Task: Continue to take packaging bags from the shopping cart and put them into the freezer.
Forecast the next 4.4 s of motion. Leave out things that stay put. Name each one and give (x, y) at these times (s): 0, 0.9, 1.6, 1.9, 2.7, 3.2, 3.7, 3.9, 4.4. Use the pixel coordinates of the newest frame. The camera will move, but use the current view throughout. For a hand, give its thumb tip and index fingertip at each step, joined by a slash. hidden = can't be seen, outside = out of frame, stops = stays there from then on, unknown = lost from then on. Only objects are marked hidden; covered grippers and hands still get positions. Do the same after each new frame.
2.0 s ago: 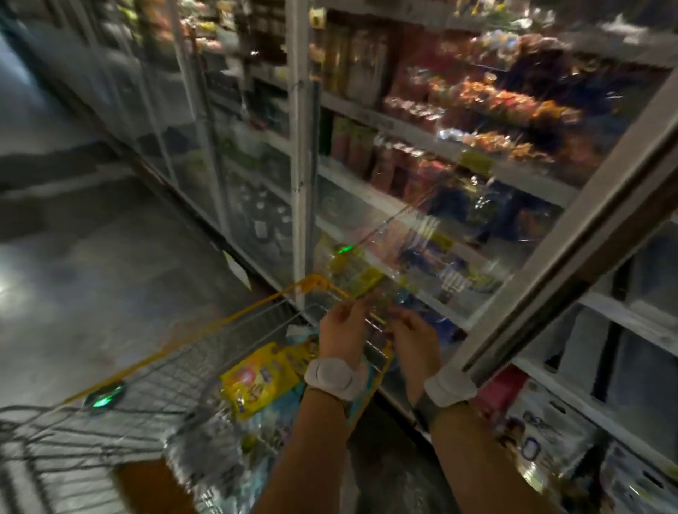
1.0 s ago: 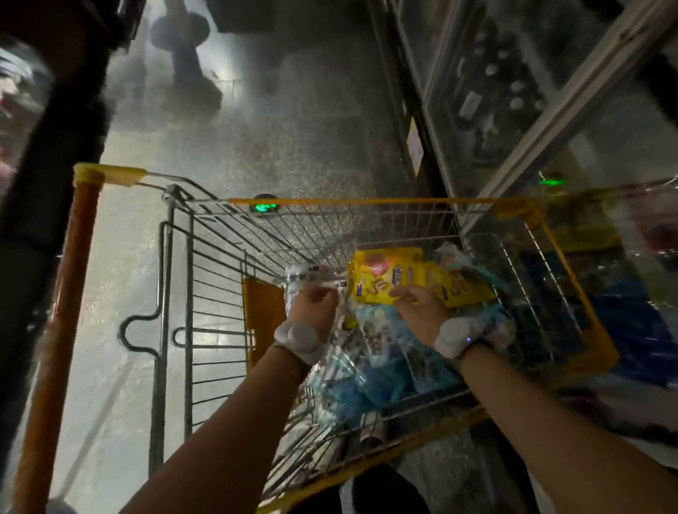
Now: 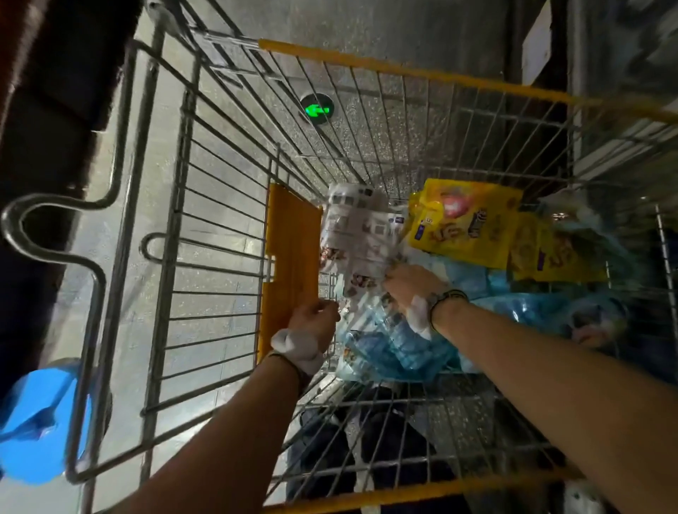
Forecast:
light blue cheese stick pouches with orange picture: (376, 321) (388, 270) (418, 294) (446, 290) (388, 302) (409, 270) (414, 285) (415, 282) (410, 308)
left hand: (331, 305)/(337, 309) (359, 255)/(357, 249) (417, 251)/(394, 276) (441, 259)/(414, 283) (369, 287)/(355, 307) (359, 287)/(352, 305) (363, 287)/(354, 313) (361, 287)/(356, 308) (374, 302)/(363, 322)
right hand: (404, 315)/(393, 296) (428, 233)/(427, 239) (463, 301)/(451, 299) (466, 308)/(453, 315) (460, 253)/(463, 256) (452, 262)/(453, 261) (452, 288)/(445, 282) (456, 286)/(447, 276) (446, 302)/(438, 295)

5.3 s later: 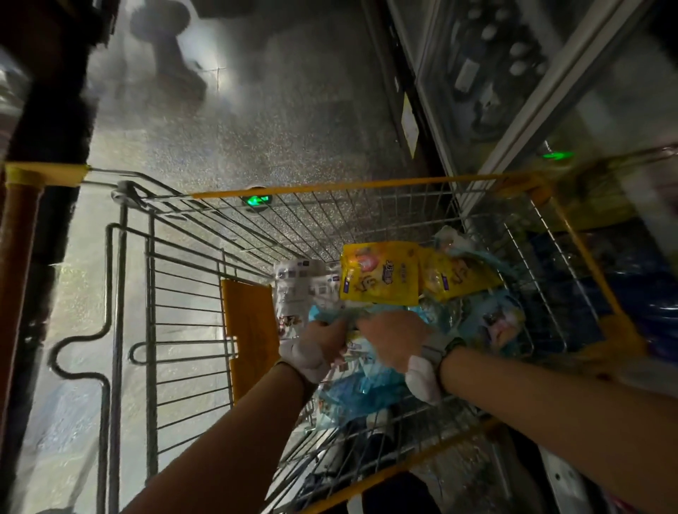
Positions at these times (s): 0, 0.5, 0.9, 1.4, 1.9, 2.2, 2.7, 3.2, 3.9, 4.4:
light blue cheese stick pouches with orange picture: (352, 331) (362, 327) (390, 290) (473, 254) outside outside hidden hidden hidden hidden
left hand: (347, 315)/(346, 338) (347, 307)/(344, 301) (393, 241)/(389, 237) (483, 168)/(466, 166) outside unknown
right hand: (372, 336)/(365, 331) (381, 306)/(385, 307) (427, 248)/(426, 245) (570, 191)/(567, 170) outside unknown

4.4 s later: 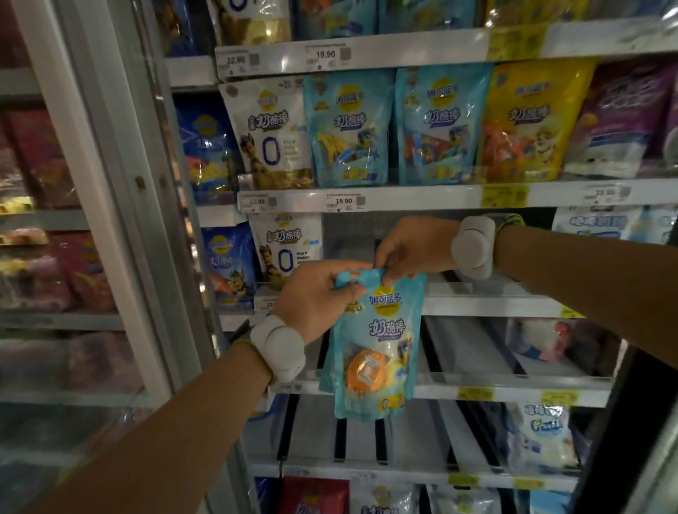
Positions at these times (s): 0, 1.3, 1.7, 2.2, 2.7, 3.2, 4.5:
light blue cheese stick pouches with orange picture: (376, 344) (363, 260) (360, 241) (362, 241) (363, 241) (362, 248) (359, 253)
left hand: (362, 285)/(370, 264) (358, 249)/(322, 191) (373, 273)/(330, 199) (378, 268)/(323, 208) (378, 266)/(321, 221) (372, 258)/(323, 222) (348, 252)/(328, 225)
right hand: (383, 282)/(379, 278) (355, 206)/(349, 203) (352, 189)/(349, 187) (356, 191)/(350, 192) (357, 196)/(348, 194) (369, 208)/(361, 209) (361, 217)/(346, 216)

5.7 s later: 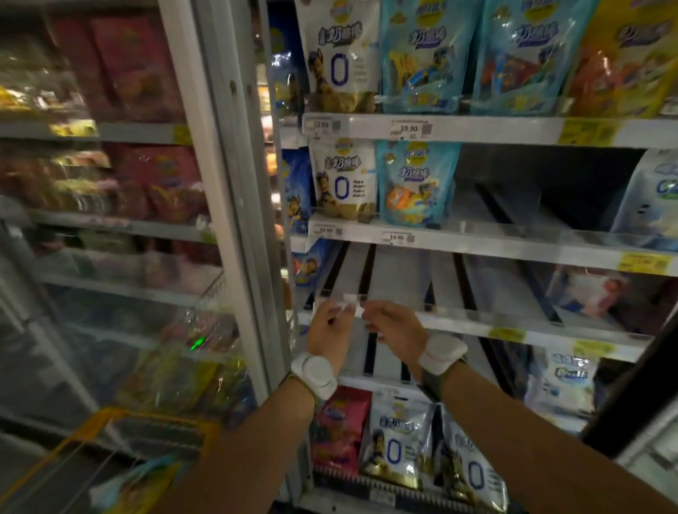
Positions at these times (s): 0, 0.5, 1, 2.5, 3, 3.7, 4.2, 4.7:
left hand: (351, 310)/(345, 307) (245, 384)/(249, 381) (68, 492)/(83, 489) outside outside outside outside outside
right hand: (367, 313)/(359, 309) (267, 390)/(260, 396) (136, 475)/(127, 477) outside outside outside outside outside

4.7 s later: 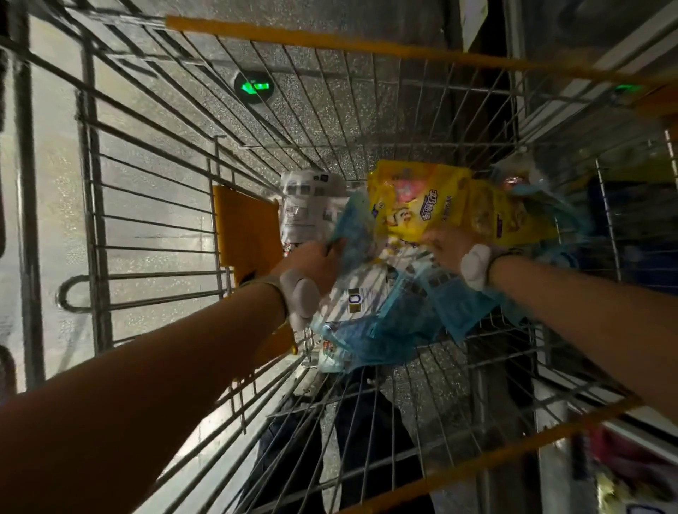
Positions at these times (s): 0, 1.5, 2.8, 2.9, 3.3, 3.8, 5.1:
light blue cheese stick pouches with pink picture: (353, 233) (366, 265) (386, 269) (389, 269) (421, 268) (417, 238) (555, 260)
left hand: (345, 237)/(339, 260) (324, 254)/(325, 266) (364, 269)/(357, 277) (369, 270)/(364, 281) (397, 253)/(384, 261) (366, 282)/(375, 282) (557, 174)/(549, 132)
right hand: (429, 252)/(426, 247) (414, 249)/(417, 247) (371, 299)/(377, 283) (381, 294)/(381, 290) (445, 261)/(456, 272) (459, 234)/(455, 222) outside/(675, 157)

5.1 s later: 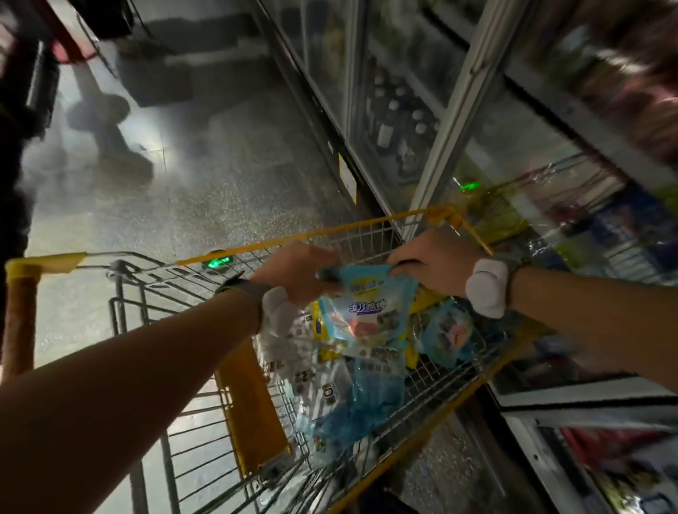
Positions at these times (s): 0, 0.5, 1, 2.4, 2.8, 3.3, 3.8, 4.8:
light blue cheese stick pouches with pink picture: (364, 311) (402, 272) (475, 245) hidden hidden hidden hidden hidden
left hand: (345, 281)/(339, 267) (386, 220)/(372, 221) (493, 160)/(481, 174) unknown
right hand: (390, 266)/(384, 262) (453, 225)/(449, 215) (575, 189)/(606, 154) unknown

